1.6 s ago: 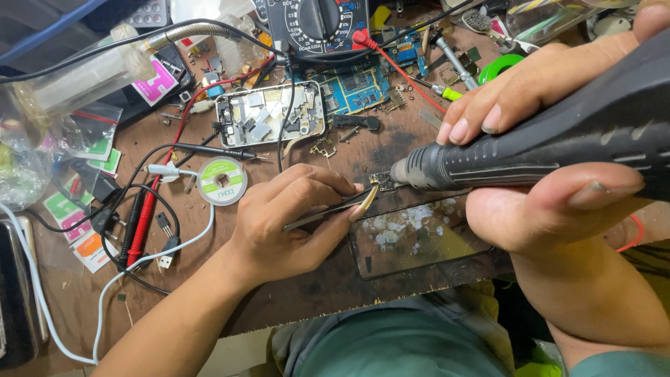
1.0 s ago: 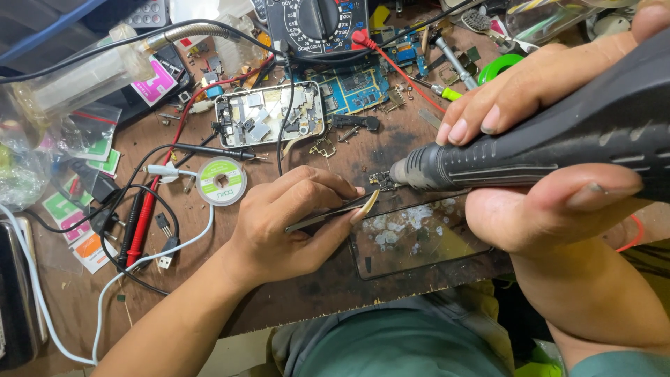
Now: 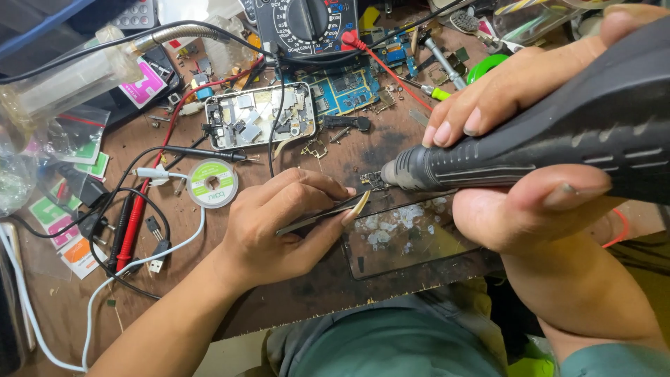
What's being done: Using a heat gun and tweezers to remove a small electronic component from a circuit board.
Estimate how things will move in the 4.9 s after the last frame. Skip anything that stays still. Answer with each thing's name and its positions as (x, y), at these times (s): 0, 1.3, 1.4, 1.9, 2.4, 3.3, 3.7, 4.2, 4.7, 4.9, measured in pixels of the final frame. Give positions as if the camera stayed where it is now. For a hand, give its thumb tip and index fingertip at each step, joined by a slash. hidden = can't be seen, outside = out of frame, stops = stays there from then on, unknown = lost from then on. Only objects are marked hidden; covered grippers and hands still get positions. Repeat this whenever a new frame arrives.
black heat gun: (553, 136) (528, 139) (526, 141) (511, 154) (511, 153) (524, 151) (547, 148) (528, 146) (516, 148) (515, 145)
right hand: (560, 189)/(488, 109) (568, 185)/(489, 113) (565, 185)/(485, 122) (560, 198)/(490, 129) (558, 202)/(489, 127) (569, 210)/(495, 120) (565, 211)/(563, 40) (562, 213)/(488, 108) (553, 202)/(484, 121) (540, 195)/(482, 127)

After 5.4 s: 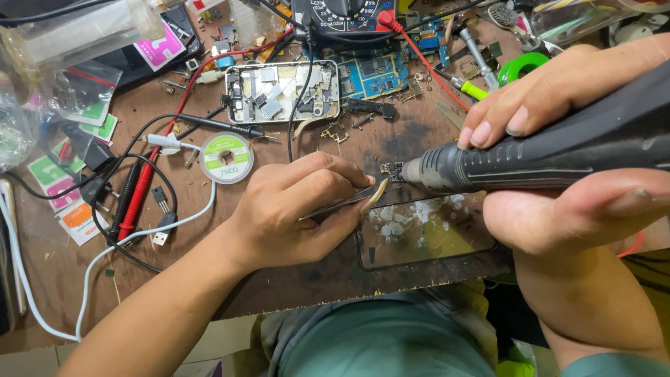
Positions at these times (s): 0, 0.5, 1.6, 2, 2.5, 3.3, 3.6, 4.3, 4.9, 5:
black heat gun: (574, 141) (575, 140) (575, 143) (574, 145) (574, 145) (576, 145) (576, 145) (577, 145) (596, 136) (601, 138)
right hand: (628, 193)/(531, 125) (637, 193)/(533, 123) (639, 201)/(529, 124) (638, 205)/(529, 126) (644, 201)/(530, 124) (641, 205)/(527, 126) (641, 205)/(527, 126) (635, 204)/(530, 125) (644, 199)/(549, 81) (621, 198)/(528, 121)

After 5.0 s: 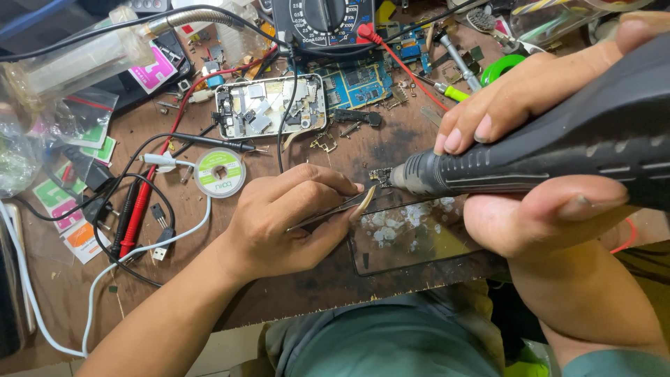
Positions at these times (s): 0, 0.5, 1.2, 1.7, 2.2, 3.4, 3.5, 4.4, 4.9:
black heat gun: (558, 141) (579, 144) (573, 143) (570, 142) (568, 143) stops
right hand: (567, 200)/(498, 125) (590, 217)/(585, 44) (579, 213)/(593, 56) (591, 211)/(581, 43) (588, 208)/(521, 98) (585, 211)/(523, 96) (585, 211)/(523, 91) (576, 213)/(565, 52) (581, 211)/(513, 99)

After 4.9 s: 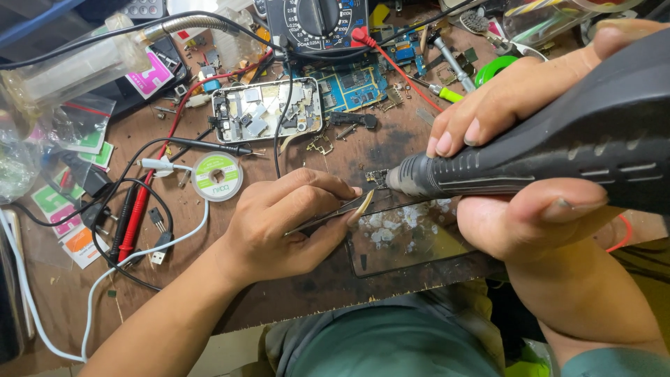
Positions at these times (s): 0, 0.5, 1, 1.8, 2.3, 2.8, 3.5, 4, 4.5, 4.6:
right hand: (566, 210)/(504, 100) (566, 206)/(580, 53) (580, 204)/(505, 109) (576, 210)/(567, 53) (567, 210)/(490, 130) (567, 210)/(493, 131) (562, 206)/(493, 125) (576, 204)/(529, 77) (573, 203)/(549, 57) (576, 210)/(573, 46)

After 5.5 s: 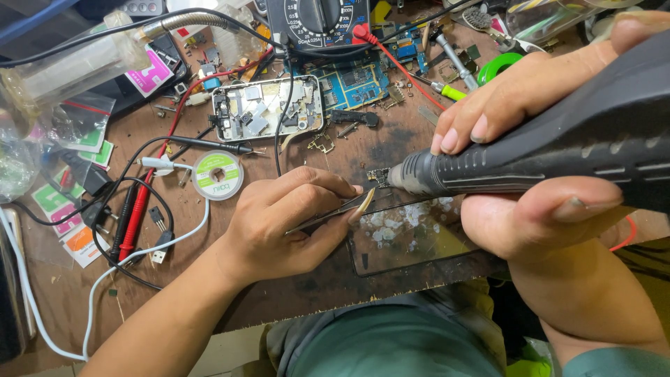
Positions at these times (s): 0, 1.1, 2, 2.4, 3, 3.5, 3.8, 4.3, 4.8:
right hand: (577, 207)/(545, 59) (583, 210)/(503, 110) (570, 216)/(500, 95) (570, 219)/(556, 53) (576, 181)/(541, 44) (569, 187)/(536, 57) (575, 186)/(491, 117) (572, 189)/(582, 22) (575, 194)/(544, 51)

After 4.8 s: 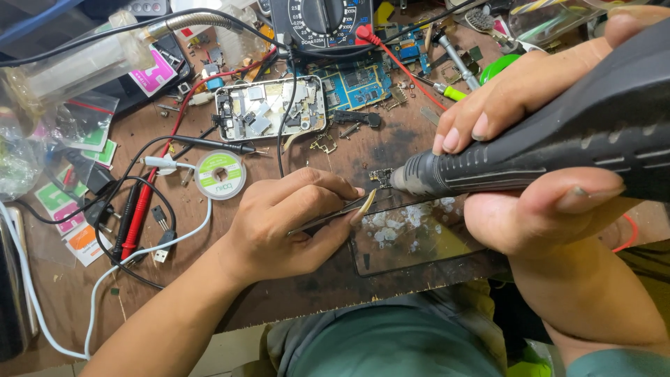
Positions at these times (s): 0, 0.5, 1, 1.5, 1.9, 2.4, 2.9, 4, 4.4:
right hand: (580, 194)/(548, 53) (575, 195)/(552, 52) (575, 194)/(540, 56) (575, 198)/(580, 39) (573, 204)/(588, 29) (585, 200)/(507, 105) (583, 191)/(523, 59) (596, 185)/(548, 53) (600, 184)/(502, 108)

